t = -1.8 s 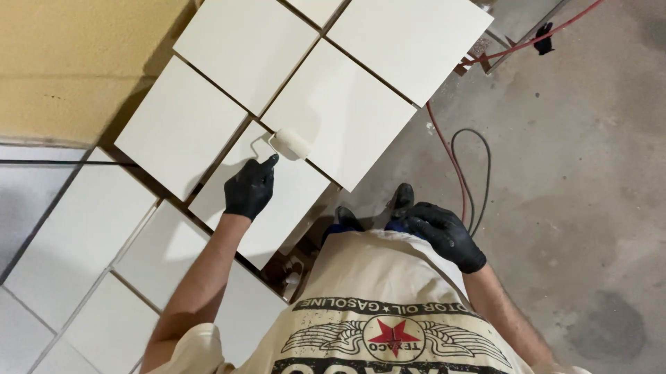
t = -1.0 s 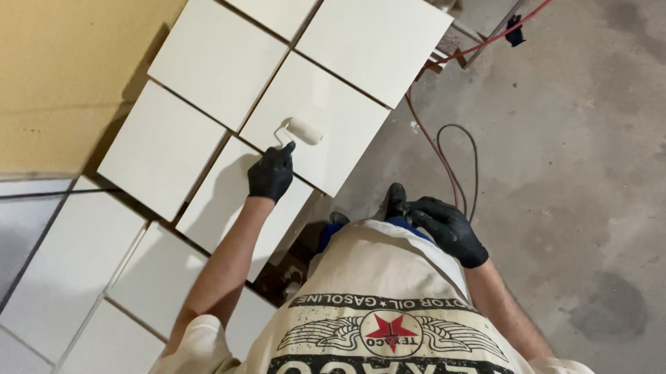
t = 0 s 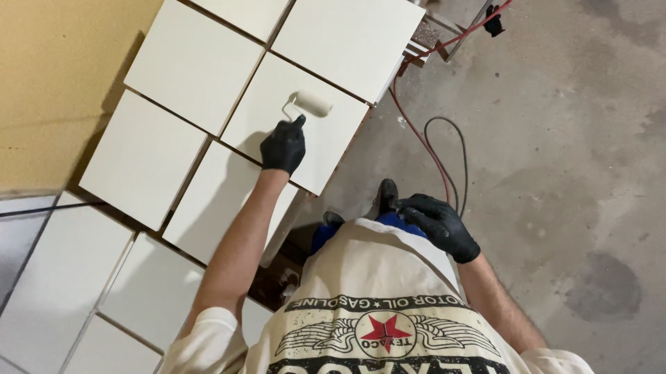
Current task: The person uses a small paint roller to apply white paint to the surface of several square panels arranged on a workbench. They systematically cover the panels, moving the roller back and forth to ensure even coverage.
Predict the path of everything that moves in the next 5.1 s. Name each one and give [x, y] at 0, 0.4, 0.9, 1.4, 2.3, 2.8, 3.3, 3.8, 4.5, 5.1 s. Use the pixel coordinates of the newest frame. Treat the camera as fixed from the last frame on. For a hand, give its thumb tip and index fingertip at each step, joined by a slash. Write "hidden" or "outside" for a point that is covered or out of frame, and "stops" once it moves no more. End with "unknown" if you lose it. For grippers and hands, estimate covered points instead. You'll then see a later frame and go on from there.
small white paint roller: [308, 105] [278, 174] [335, 92] [288, 183] [310, 154] [345, 99] [389, 16] [331, 91] [366, 15] [308, 66]
left hand: [299, 130]/[304, 118] [265, 199]/[271, 185] [322, 116]/[328, 105] [276, 209]/[283, 193] [299, 174]/[304, 161] [334, 118]/[340, 108] [377, 40]/[381, 30] [317, 113]/[323, 102] [354, 34]/[358, 28] [295, 89]/[300, 80]
right hand: [406, 206]/[398, 204] [389, 214]/[382, 217] [415, 212]/[406, 212] [398, 212]/[392, 213] [417, 210]/[407, 208] [416, 217]/[406, 215] [466, 170]/[454, 169] [426, 183]/[417, 185] [444, 173]/[434, 171] [420, 179]/[410, 180]

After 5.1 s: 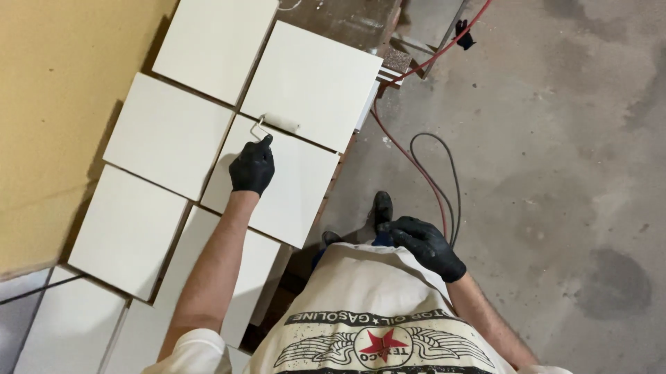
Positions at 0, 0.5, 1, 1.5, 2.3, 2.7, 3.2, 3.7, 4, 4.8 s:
small white paint roller: [277, 124] [299, 55] [255, 124] [280, 30] [222, 120] [238, 38] [228, 72] [211, 90] [236, 4] [179, 96]
left hand: [266, 147]/[270, 137] [290, 74]/[295, 67] [246, 145]/[250, 134] [270, 52]/[275, 45] [211, 143]/[215, 132] [227, 58]/[233, 50] [218, 94]/[224, 83] [197, 109]/[204, 99] [224, 26]/[231, 20] [168, 118]/[174, 108]
right hand: [391, 230]/[383, 230] [414, 217]/[406, 215] [376, 240]/[367, 239] [388, 220]/[380, 210] [367, 238]/[361, 240] [384, 212]/[373, 212] [378, 217]/[368, 220] [359, 231]/[349, 232] [370, 213]/[361, 214] [348, 230]/[340, 233]

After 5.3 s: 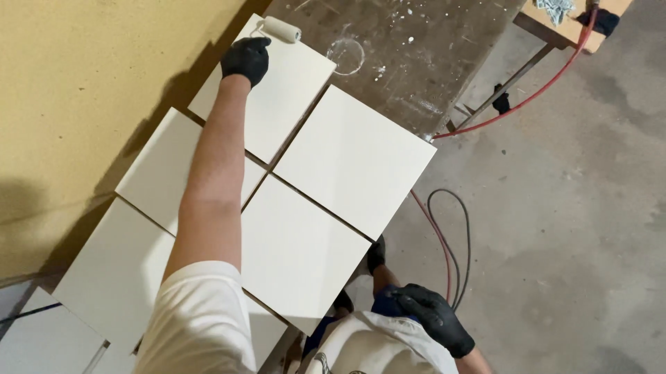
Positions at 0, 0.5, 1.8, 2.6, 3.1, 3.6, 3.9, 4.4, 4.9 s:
small white paint roller: [278, 30] [219, 130] [188, 122] [226, 33] [240, 98] [251, 11] [295, 17] [270, 77] [398, 315]
left hand: [261, 51]/[269, 46] [199, 149]/[208, 139] [173, 132]/[178, 131] [211, 50]/[213, 55] [226, 126]/[229, 111] [246, 29]/[250, 29] [283, 45]/[284, 34] [262, 123]/[264, 104] [380, 358]/[381, 343]
right hand: [408, 309]/[394, 298] [378, 325]/[366, 324] [372, 333]/[360, 330] [407, 301]/[396, 306] [400, 322]/[384, 315] [413, 297]/[417, 315] [421, 283]/[411, 288] [435, 312]/[425, 316] outside

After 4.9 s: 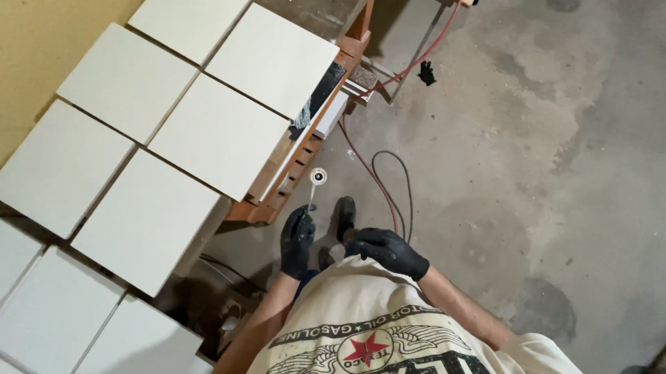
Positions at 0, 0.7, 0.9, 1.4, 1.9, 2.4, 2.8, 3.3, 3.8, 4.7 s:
small white paint roller: [317, 180] [517, 160] [604, 147] [652, 8] outside hidden hidden hidden hidden hidden
left hand: [304, 216]/[306, 208] [494, 196]/[497, 192] [572, 182]/[572, 178] [600, 64]/[598, 62] outside outside outside [649, 65]/[642, 58] outside [606, 351]/[599, 345]
right hand: [354, 243]/[349, 247] [534, 227]/[524, 216] [578, 208]/[571, 197] [621, 70]/[617, 68] outside outside outside outside outside outside

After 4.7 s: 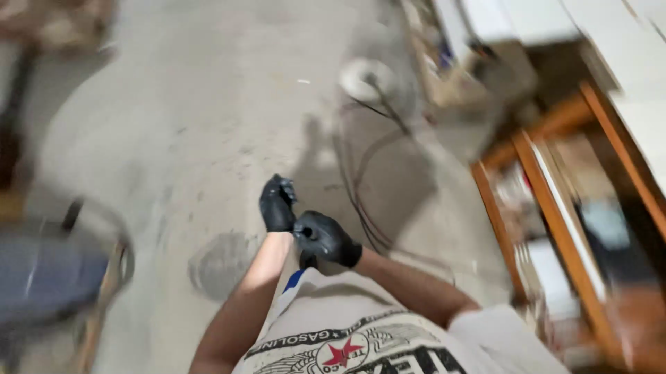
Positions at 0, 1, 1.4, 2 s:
left hand: [277, 189]/[283, 189] [436, 303]/[434, 303] outside outside
right hand: [294, 247]/[296, 236] outside outside outside

